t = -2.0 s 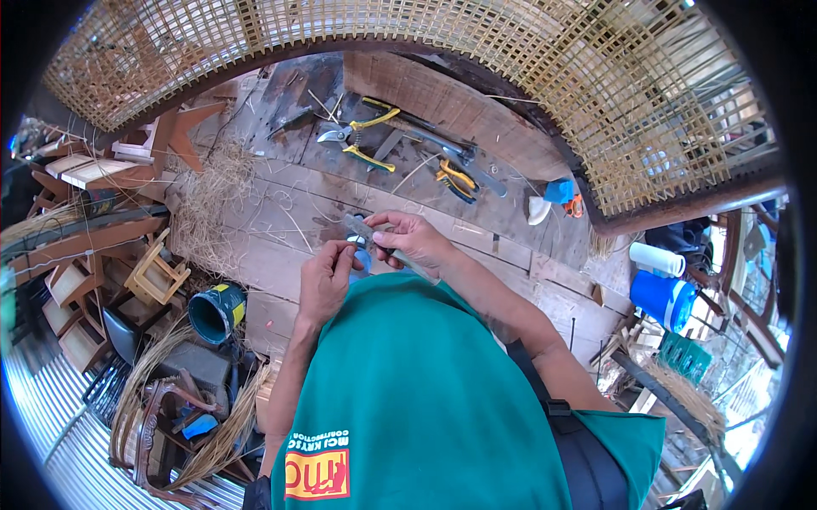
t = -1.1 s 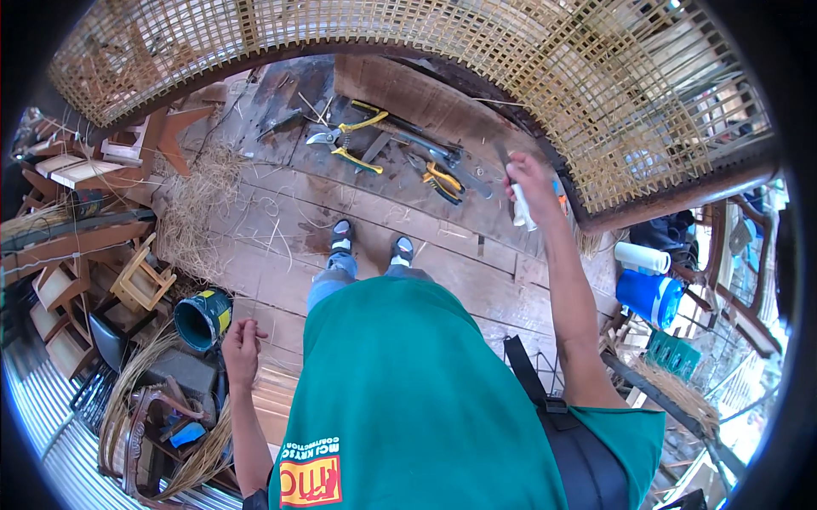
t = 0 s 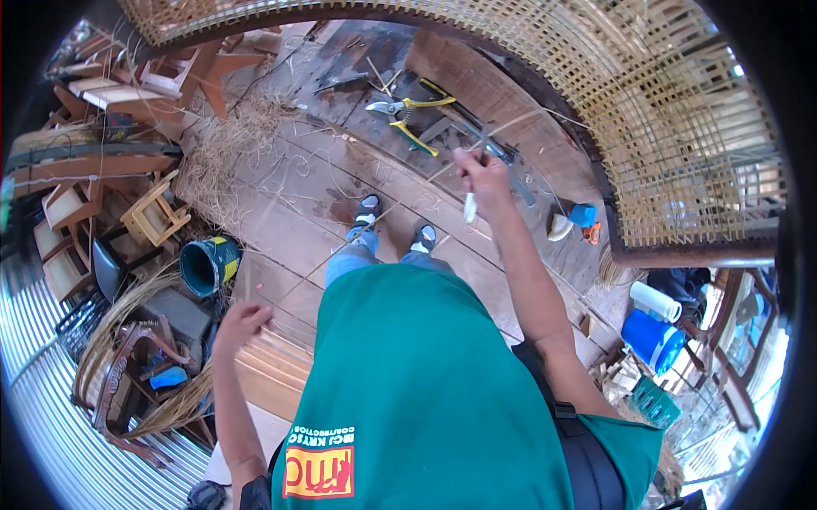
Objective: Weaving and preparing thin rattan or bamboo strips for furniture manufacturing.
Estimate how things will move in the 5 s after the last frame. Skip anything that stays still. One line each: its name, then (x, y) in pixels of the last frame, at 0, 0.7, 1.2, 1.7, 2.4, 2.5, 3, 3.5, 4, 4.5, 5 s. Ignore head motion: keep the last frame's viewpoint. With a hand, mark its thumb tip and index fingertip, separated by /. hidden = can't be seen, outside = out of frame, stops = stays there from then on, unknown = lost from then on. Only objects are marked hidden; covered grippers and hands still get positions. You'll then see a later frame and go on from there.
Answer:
knife with white handle: (474, 189) (413, 226) (349, 266) (329, 239) (390, 165) (426, 132) (404, 193) (332, 233) (228, 272) (229, 311) (279, 301)
thin rattan strip: (373, 223) (353, 237) (326, 263) (295, 266) (308, 244) (319, 236) (319, 256) (276, 321) (192, 277) (181, 327) (192, 328)
left hand: (249, 311)/(252, 322) (289, 263)/(297, 263) (299, 270)/(307, 263) (265, 318)/(270, 317) (245, 367)/(250, 369) (241, 386)/(245, 389) (277, 357)/(280, 357) (239, 395)/(243, 395) (185, 339)/(190, 339) (144, 342)/(143, 349) (139, 343)/(141, 346)
right hand: (432, 154)/(438, 165) (378, 211)/(371, 212) (311, 268)/(296, 262) (300, 237)/(291, 231) (350, 149)/(345, 141) (385, 115)/(380, 107) (354, 190)/(350, 192) (296, 264)/(306, 255) (204, 281)/(212, 272) (204, 307)/(214, 306) (249, 301)/(263, 300)

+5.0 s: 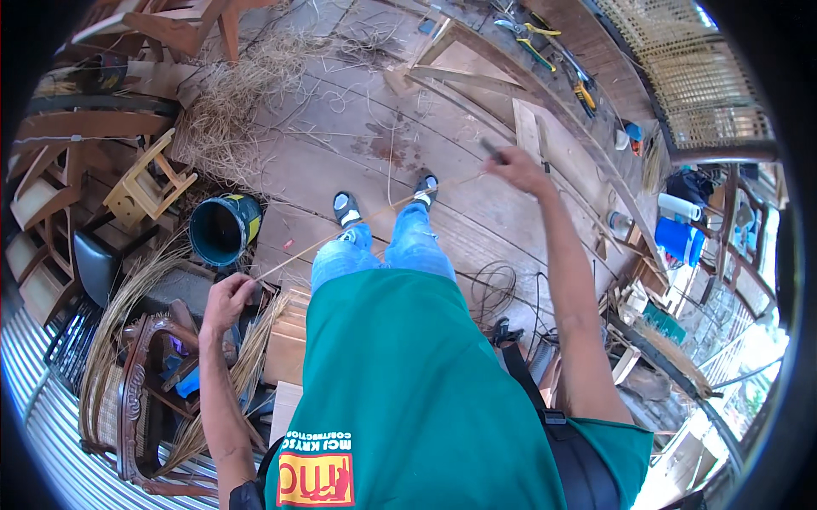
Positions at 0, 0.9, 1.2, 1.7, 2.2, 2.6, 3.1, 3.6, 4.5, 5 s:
knife with white handle: (504, 162) (423, 248) (401, 246) (399, 241) (434, 217) (483, 192) (415, 221) (444, 221) (530, 181) (515, 210)
thin rattan strip: (361, 222) (410, 235) (396, 223) (374, 225) (374, 230) (379, 239) (401, 212) (449, 210) (493, 222) (531, 220)
left hand: (230, 287)/(230, 295) (379, 229)/(384, 234) (364, 228)/(368, 232) (336, 242)/(338, 247) (270, 310)/(273, 315) (213, 359)/(214, 364) (352, 229)/(356, 219) (420, 224)/(416, 228) (338, 348)/(330, 342) (499, 247)/(489, 257)
right hand: (453, 172)/(463, 172) (400, 227)/(385, 224) (375, 226)/(365, 222) (369, 221)/(360, 213) (406, 199)/(398, 189) (464, 174)/(460, 166) (394, 203)/(386, 194) (436, 209)/(424, 205) (543, 169)/(535, 167) (520, 216)/(509, 212)

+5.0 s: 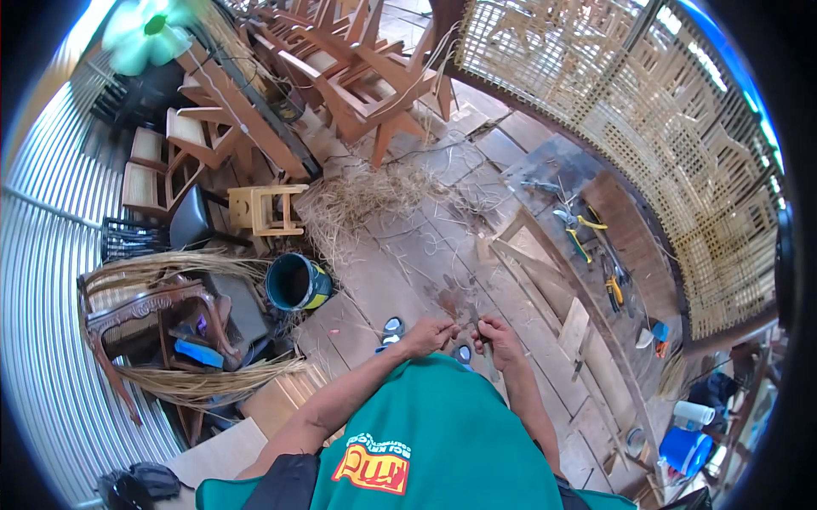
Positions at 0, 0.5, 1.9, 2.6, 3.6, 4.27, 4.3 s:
knife with white handle: (485, 348) (546, 342) (623, 306) stops
thin rattan strip: (466, 330) (453, 363) (500, 298) (477, 331) (476, 359) (516, 352) (515, 342)
left hand: (434, 334)/(429, 343) (349, 400)/(344, 404) (410, 331)/(400, 321) (331, 295)/(331, 290) (442, 352)/(446, 345) (492, 358)/(498, 357) (490, 347)/(496, 347)
right hand: (459, 325)/(455, 323) (524, 328)/(523, 326) (558, 277)/(557, 273) (550, 356)/(550, 353) (457, 374)/(456, 371) (500, 359)/(492, 365) (496, 350)/(488, 357)

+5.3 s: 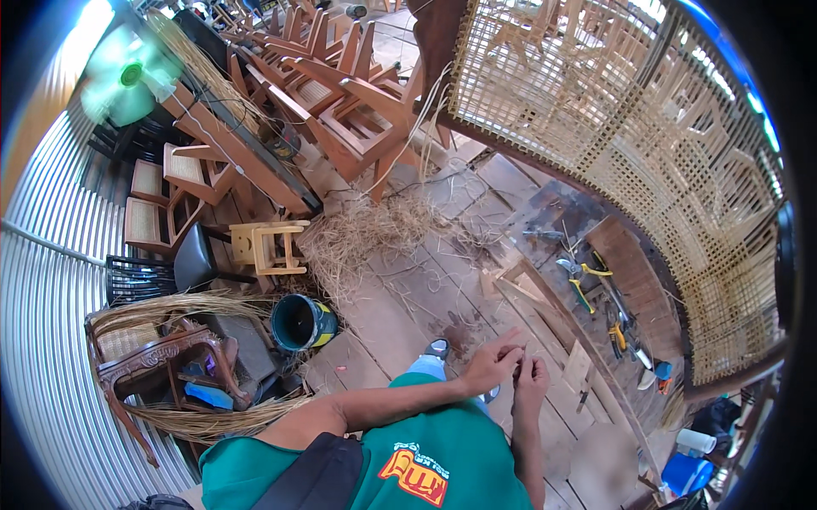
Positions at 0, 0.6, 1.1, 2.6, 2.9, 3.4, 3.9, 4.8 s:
thin rattan strip: (523, 352) (550, 400) (525, 414) (564, 443) (571, 450) (583, 477) (623, 493) (681, 449)
left hand: (496, 357)/(500, 342) (518, 411)/(525, 388) (500, 413)/(494, 399) (553, 430)/(551, 424) (564, 438)/(561, 432) (582, 461)/(584, 455) (626, 483)/(626, 480) (756, 354)/(754, 360)
right hand: (504, 359)/(496, 366) (530, 406)/(524, 410) (511, 427)/(508, 427) (558, 444)/(559, 440) (566, 451)/(567, 447) (583, 473)/(584, 468) (619, 489)/(619, 486) (680, 438)/(678, 438)

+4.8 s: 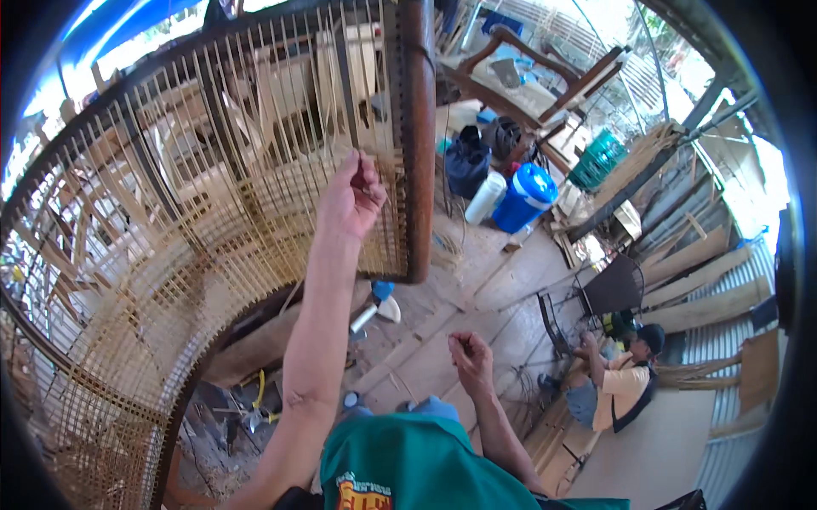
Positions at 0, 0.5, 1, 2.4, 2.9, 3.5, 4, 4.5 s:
thin rattan strip: (452, 335) (457, 351) (483, 343) (482, 346) (479, 353) (486, 352) (514, 345) (532, 315)
blue sponge: (382, 289) (382, 289) hidden (354, 159) (362, 178) (391, 350) (405, 295) (415, 257)
white wedge-shaped block: (389, 310) (389, 310) (389, 310) (389, 310) (389, 310) (389, 310) (389, 310) (419, 304)
left hand: (323, 159)/(334, 167) (362, 326)/(361, 328) (370, 303)/(367, 302) (351, 171)/(374, 152) (343, 184)/(368, 166) (388, 355)/(368, 340) (395, 291)/(382, 290) (419, 315)/(416, 296)
right hand: (430, 345)/(429, 344) (439, 358)/(438, 357) (470, 352)/(469, 352) (469, 356)/(467, 356) (465, 361)/(462, 362) (476, 356)/(473, 358) (508, 351)/(506, 352) (526, 321)/(523, 323)

